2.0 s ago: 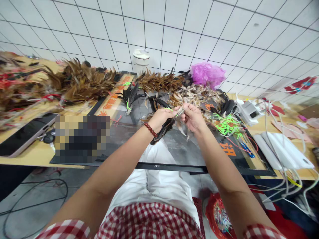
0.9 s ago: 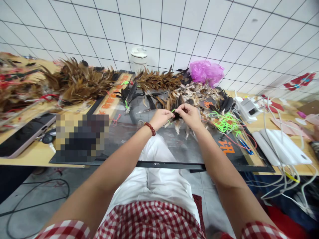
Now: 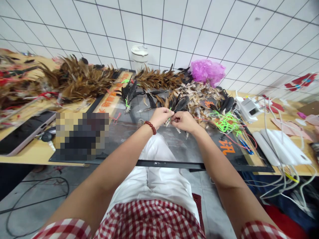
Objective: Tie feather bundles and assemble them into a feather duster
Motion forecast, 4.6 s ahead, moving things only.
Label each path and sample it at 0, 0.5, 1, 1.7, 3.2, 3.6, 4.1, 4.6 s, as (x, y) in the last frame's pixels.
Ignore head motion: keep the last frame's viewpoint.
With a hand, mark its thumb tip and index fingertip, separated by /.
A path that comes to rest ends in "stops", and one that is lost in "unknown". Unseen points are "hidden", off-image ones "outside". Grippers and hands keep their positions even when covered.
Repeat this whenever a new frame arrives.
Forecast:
dark feather bundle: (177, 108) (172, 106) (171, 105) (169, 103) (165, 99) (160, 96) (154, 88) (162, 89)
neon green string: (171, 112) (168, 115) (166, 116) (167, 115) hidden hidden (169, 107) (172, 118)
left hand: (175, 114)/(173, 116) (167, 121)/(169, 114) (164, 115)/(165, 108) (165, 115)/(165, 107) (176, 112)/(172, 111) (170, 106)/(166, 109) (166, 100)/(166, 101) (173, 104)/(173, 110)
right hand: (174, 123)/(172, 123) (174, 121)/(169, 120) (169, 119)/(167, 119) (172, 116)/(170, 117) (174, 112)/(172, 113) (171, 115)/(169, 115) (178, 105)/(176, 105) (172, 110)/(173, 116)

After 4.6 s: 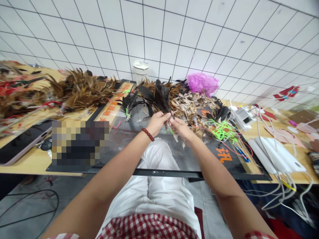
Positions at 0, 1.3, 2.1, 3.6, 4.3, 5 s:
dark feather bundle: (161, 100) (166, 139) (165, 139) (165, 141) (162, 146) (165, 144)
neon green string: (170, 127) (179, 115) (177, 116) (177, 124) (182, 131) (180, 120)
left hand: (172, 114)/(171, 119) (183, 116)/(181, 121) (179, 116)/(178, 121) (175, 114)/(174, 119) (184, 135)/(178, 140) (181, 122)/(180, 126)
right hand: (170, 119)/(171, 125) (183, 111)/(178, 105) (181, 115)/(176, 109) (181, 114)/(177, 106) (180, 122)/(175, 117) (177, 119)/(177, 115)

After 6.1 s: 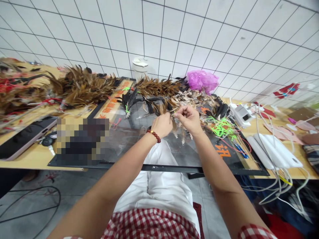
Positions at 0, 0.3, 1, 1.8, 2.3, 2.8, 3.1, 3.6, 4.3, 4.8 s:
dark feather bundle: (160, 130) (169, 118) (169, 118) (171, 118) (169, 118) (170, 117) (163, 135) (164, 138) stops
left hand: (170, 118)/(170, 120) (171, 115)/(171, 119) (172, 115)/(173, 120) (171, 118)/(172, 122) (169, 118)/(170, 118) (171, 116)/(171, 120) (175, 113)/(175, 119) (182, 115)/(179, 121) (177, 112)/(177, 119) (178, 113)/(177, 121)
right hand: (175, 114)/(179, 113) (181, 112)/(182, 108) (181, 111)/(179, 109) (177, 112)/(176, 111) (174, 115)/(173, 116) (179, 110)/(177, 110) (183, 108)/(175, 105) (178, 112)/(176, 113) (179, 112)/(173, 104) (180, 111)/(173, 107)

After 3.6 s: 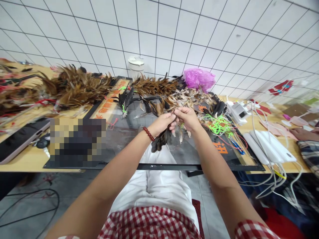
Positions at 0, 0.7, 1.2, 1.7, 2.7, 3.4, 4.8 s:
neon green string: (175, 114) (173, 111) (175, 112) (173, 110) (181, 109) (175, 116) (169, 116)
left hand: (179, 113)/(176, 120) (174, 111)/(174, 118) (175, 112)/(174, 119) (173, 111)/(172, 119) (179, 115)/(176, 122) (176, 114)/(175, 120) (166, 115)/(167, 119)
right hand: (175, 110)/(173, 112) (175, 111)/(170, 103) (176, 110)/(170, 106) (178, 108)/(171, 104) (188, 100)/(182, 101) (173, 111)/(172, 113) (172, 120)/(171, 123)

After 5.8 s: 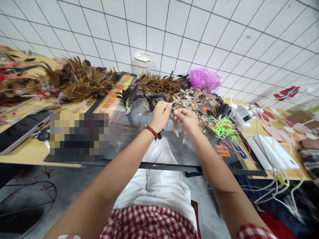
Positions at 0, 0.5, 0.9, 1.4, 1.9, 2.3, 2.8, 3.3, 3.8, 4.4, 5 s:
dark feather bundle: (164, 123) (174, 113) (174, 116) (170, 107) (171, 105) (172, 106) (168, 105) (163, 103) (164, 104) (165, 102) (170, 113)
neon green string: (162, 105) (169, 110) (171, 114) (169, 109) (173, 112) (174, 112) (174, 112) (175, 113) (178, 112) (173, 112) (172, 110)
left hand: (171, 103)/(170, 115) (177, 110)/(179, 108) (177, 115)/(178, 114) (176, 112)/(176, 112) (177, 115)/(172, 122) (174, 119)/(174, 123) (177, 114)/(173, 121) (176, 116)/(175, 114) (175, 115)/(174, 113) (171, 112)/(175, 109) (170, 112)/(172, 107)
right hand: (173, 111)/(175, 114) (182, 106)/(183, 108) (180, 110)/(179, 112) (176, 115)/(176, 117) (175, 115)/(177, 117) (174, 114)/(175, 116) (175, 114)/(174, 111) (177, 113)/(178, 115) (176, 117)/(175, 117) (173, 115)/(175, 118) (173, 112)/(172, 111)

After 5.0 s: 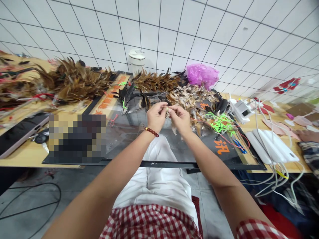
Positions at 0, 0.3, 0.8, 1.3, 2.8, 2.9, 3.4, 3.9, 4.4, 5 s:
dark feather bundle: (166, 112) (168, 114) (170, 115) (170, 108) (166, 103) (165, 102) (165, 102) (164, 100) (166, 103) (168, 104)
neon green string: (168, 108) (169, 110) (171, 111) (172, 113) (169, 113) (169, 112) (165, 113) (166, 112) stops
left hand: (166, 110)/(168, 105) (167, 110)/(171, 109) (169, 110)/(171, 112) (169, 110)/(169, 115) (171, 113)/(169, 113) (170, 113)/(169, 113) (169, 115)/(167, 112) (171, 116)/(166, 109) (170, 116)/(168, 112) (168, 113)/(170, 114)
right hand: (168, 110)/(168, 109) (171, 108)/(171, 111) (173, 110)/(174, 113) (176, 112)/(175, 114) (172, 111)/(173, 114) (172, 112)/(173, 114) (170, 113)/(168, 111) (171, 113)/(171, 115) (170, 111)/(171, 115) (169, 110)/(171, 115)

